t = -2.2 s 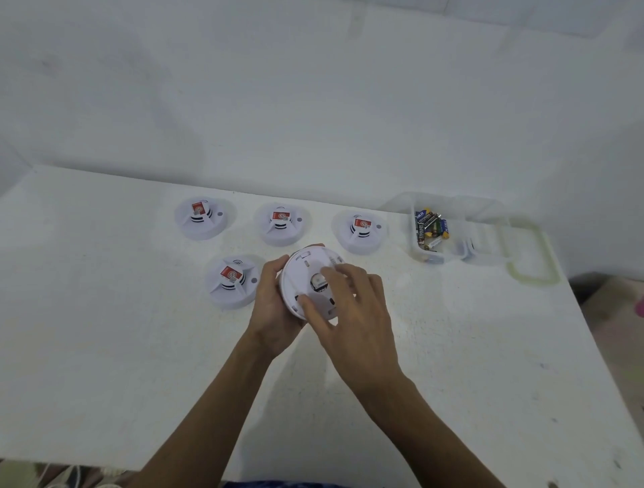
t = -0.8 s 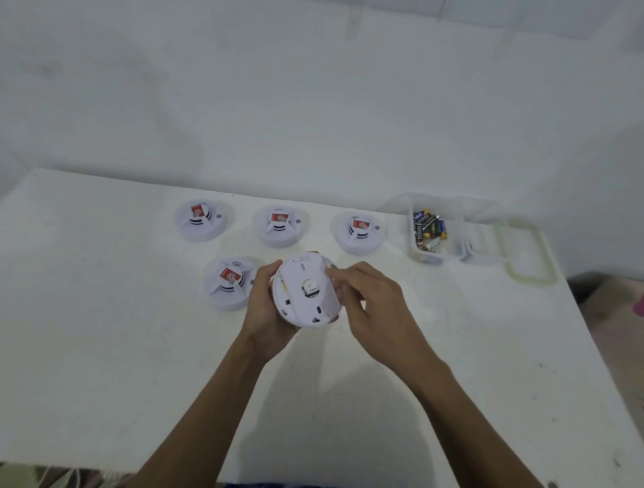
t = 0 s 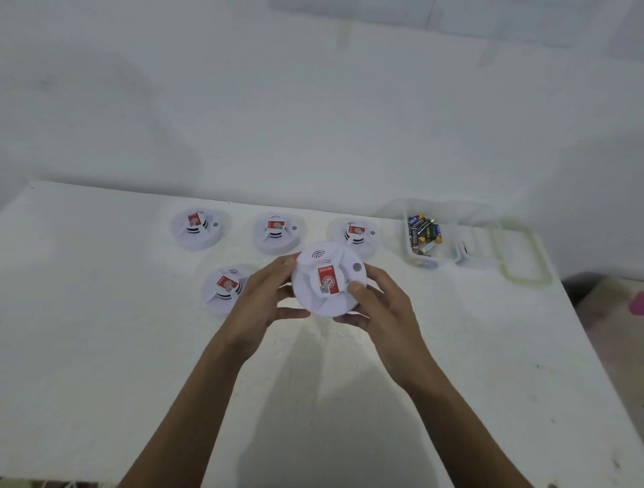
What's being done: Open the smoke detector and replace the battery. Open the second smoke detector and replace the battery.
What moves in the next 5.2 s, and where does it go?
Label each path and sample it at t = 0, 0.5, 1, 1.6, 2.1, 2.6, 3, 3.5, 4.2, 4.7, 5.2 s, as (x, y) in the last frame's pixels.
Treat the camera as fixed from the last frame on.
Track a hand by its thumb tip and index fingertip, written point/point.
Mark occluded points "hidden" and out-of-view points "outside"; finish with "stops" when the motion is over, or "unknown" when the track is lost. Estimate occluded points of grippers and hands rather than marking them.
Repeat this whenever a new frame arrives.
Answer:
white round smoke detector: (329, 279) (337, 283) (338, 284) (339, 286) (338, 286) (332, 278) (324, 280) (324, 286) (284, 299) stops
white round smoke detector: (226, 290) (226, 290) (226, 290) (226, 290) (226, 290) (226, 290) (226, 290) (226, 290) (226, 290) (226, 290) (264, 276)
left hand: (293, 261)/(311, 253) (298, 267)/(314, 256) (298, 269)/(315, 260) (299, 269)/(317, 260) (298, 272)/(315, 262) (303, 276)/(300, 269) (299, 284)/(299, 272) (301, 298)/(302, 283) (231, 280)/(240, 272) (222, 286)/(215, 272) (258, 265)/(254, 251)
right hand: (351, 283)/(348, 263) (357, 278)/(348, 277) (357, 282)/(351, 280) (356, 283)/(349, 281) (355, 286)/(351, 281) (350, 287)/(356, 272) (328, 309)/(342, 282) (330, 317)/(343, 299) (275, 286)/(279, 266) (261, 295)/(256, 302) (296, 276)/(291, 256)

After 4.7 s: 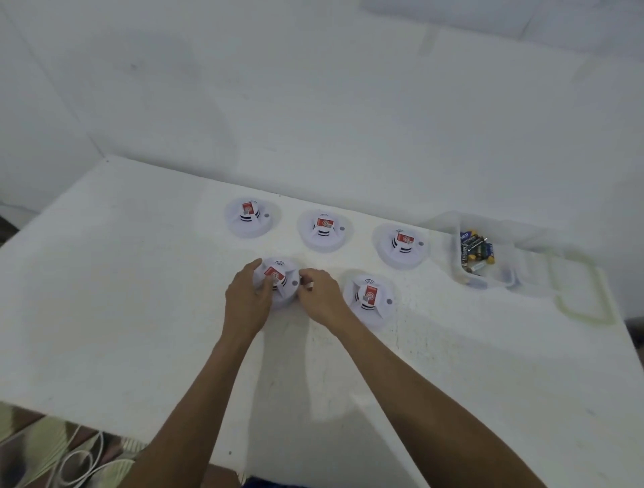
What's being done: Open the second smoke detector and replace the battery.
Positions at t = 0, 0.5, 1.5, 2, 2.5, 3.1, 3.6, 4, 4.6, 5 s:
white round smoke detector: (276, 281) (322, 273) (380, 316) (377, 313) (379, 311) (360, 297) (348, 294) (353, 298) (363, 301) (366, 305)
white plastic mounting plate: hidden hidden (388, 315) (383, 314) (383, 312) (418, 306) (411, 351) (405, 359) (419, 373) (419, 373)
left hand: (269, 276)/(263, 261) (313, 261)/(308, 247) (350, 284)/(394, 283) (343, 283)/(391, 286) (346, 283)/(392, 279) (327, 271)/(363, 261) (317, 273)/(354, 261) (327, 275)/(363, 264) (332, 277)/(368, 265) (334, 278)/(378, 276)
right hand: (305, 290)/(299, 296) (347, 277)/(344, 257) (370, 318)/(402, 288) (348, 325)/(388, 284) (349, 323)/(399, 285) (417, 313)/(419, 296) (421, 348)/(415, 356) (409, 360)/(419, 361) (408, 316)/(410, 314) (356, 323)/(353, 311)

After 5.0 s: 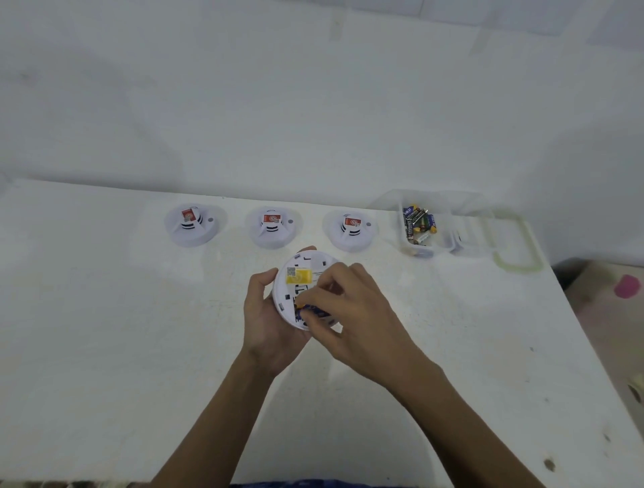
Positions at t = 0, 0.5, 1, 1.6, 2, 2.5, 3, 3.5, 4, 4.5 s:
white round smoke detector: (308, 290) (303, 292) (302, 294) (296, 277) (296, 275) (291, 277) (297, 279) (322, 274) (377, 267) (428, 268)
blue and yellow battery: (310, 303) (317, 304) (315, 305) (324, 302) (330, 300) (338, 298) (338, 289) (401, 268) (438, 247) (460, 235)
blue and yellow battery: (313, 313) (320, 312) (320, 313) (303, 296) (300, 297) (292, 302) (307, 292) (381, 271) (480, 233) (474, 239)
left hand: (279, 270)/(321, 261) (279, 269)/(319, 259) (279, 270)/(318, 259) (264, 260)/(301, 244) (261, 259)/(294, 239) (255, 262)/(283, 238) (276, 259)/(292, 239) (300, 254)/(320, 236) (358, 248)/(374, 232) (415, 252)/(422, 232)
right hand: (306, 310)/(302, 299) (301, 307)/(299, 303) (303, 312)/(300, 304) (336, 273)/(331, 282) (307, 286)/(316, 285) (298, 285)/(309, 286) (303, 272)/(325, 272) (378, 262)/(384, 252) (477, 227)/(474, 220) (475, 234)/(472, 229)

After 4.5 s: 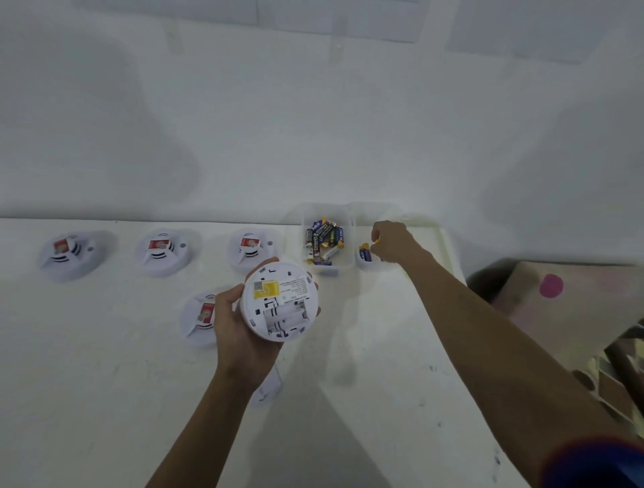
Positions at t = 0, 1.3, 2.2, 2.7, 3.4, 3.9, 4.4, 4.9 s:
white round smoke detector: (280, 301) (283, 292) (267, 294) (259, 298) (189, 314) (141, 325) (118, 327) (130, 316)
black Eveready battery: hidden hidden hidden hidden (221, 277) (140, 334) (115, 337) (114, 328)
left hand: (256, 287)/(282, 259) (261, 280)/(282, 253) (238, 283)/(263, 256) (234, 284)/(255, 260) (149, 303)/(196, 271) (99, 308)/(147, 289) (93, 300)/(107, 302) (93, 295)/(124, 289)
right hand: (377, 248)/(374, 243) (327, 241)/(327, 239) (311, 248)/(312, 235) (318, 223)/(309, 212) (222, 281)/(210, 263) (136, 339)/(129, 322) (118, 338)/(106, 328) (120, 334)/(100, 327)

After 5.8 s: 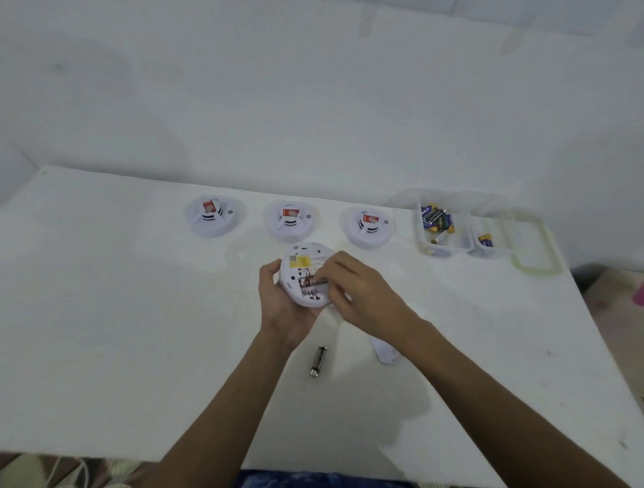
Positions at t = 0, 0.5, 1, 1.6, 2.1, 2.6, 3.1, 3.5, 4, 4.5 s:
white round smoke detector: (309, 275) (287, 273) (277, 276) (290, 274) (300, 267) (299, 261) (302, 256) (312, 257) (318, 269) (308, 277)
white plastic mounting plate: (385, 348) (385, 348) (385, 348) (385, 348) (385, 348) (385, 348) (385, 348) (385, 348) (385, 348) (382, 334)
black Eveready battery: (315, 281) (289, 281) (279, 284) (294, 282) (304, 275) (304, 269) (306, 265) (307, 270) (309, 278) (310, 286)
black Eveready battery: (318, 361) (318, 361) (317, 364) (321, 279) (314, 282) (306, 281) (307, 275) (308, 281) (310, 289) (311, 296)
left hand: (285, 260)/(319, 251) (262, 261)/(296, 248) (253, 263)/(288, 249) (264, 260)/(304, 248) (268, 254)/(304, 236) (270, 246)/(304, 232) (270, 239)/(304, 228) (281, 242)/(319, 235) (288, 253)/(327, 248) (284, 260)/(319, 245)
right hand: (331, 280)/(320, 280) (327, 314)/(322, 313) (319, 365)/(306, 363) (324, 285)/(322, 263) (318, 283)/(328, 272) (311, 283)/(324, 272) (320, 279)/(327, 267) (298, 296)/(305, 254) (303, 312)/(309, 269) (370, 323)/(396, 318)

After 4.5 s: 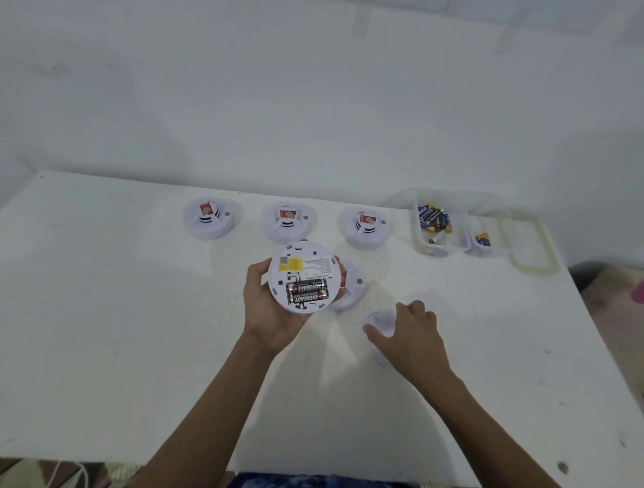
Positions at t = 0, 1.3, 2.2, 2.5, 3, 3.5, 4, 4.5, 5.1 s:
white round smoke detector: (305, 277) (319, 282) (319, 278) (317, 276) (319, 278) (319, 278) (340, 273) (346, 273) (347, 277)
white plastic mounting plate: (380, 333) (347, 279) (330, 277) (327, 275) (329, 279) (326, 278) hidden hidden hidden
left hand: (280, 260)/(316, 245) (293, 264)/(327, 252) (289, 259)/(328, 256) (287, 256)/(323, 251) (288, 258)/(325, 254) (287, 260)/(324, 252) (309, 251)/(320, 243) (319, 262)/(324, 240) (325, 271)/(327, 245)
right hand: (368, 323)/(394, 317) (322, 290)/(346, 275) (306, 289)/(312, 264) (303, 297)/(315, 268) (301, 295)/(319, 265) (307, 299)/(323, 267) (356, 278)/(350, 259) (377, 268)/(368, 257) (374, 271)/(369, 259)

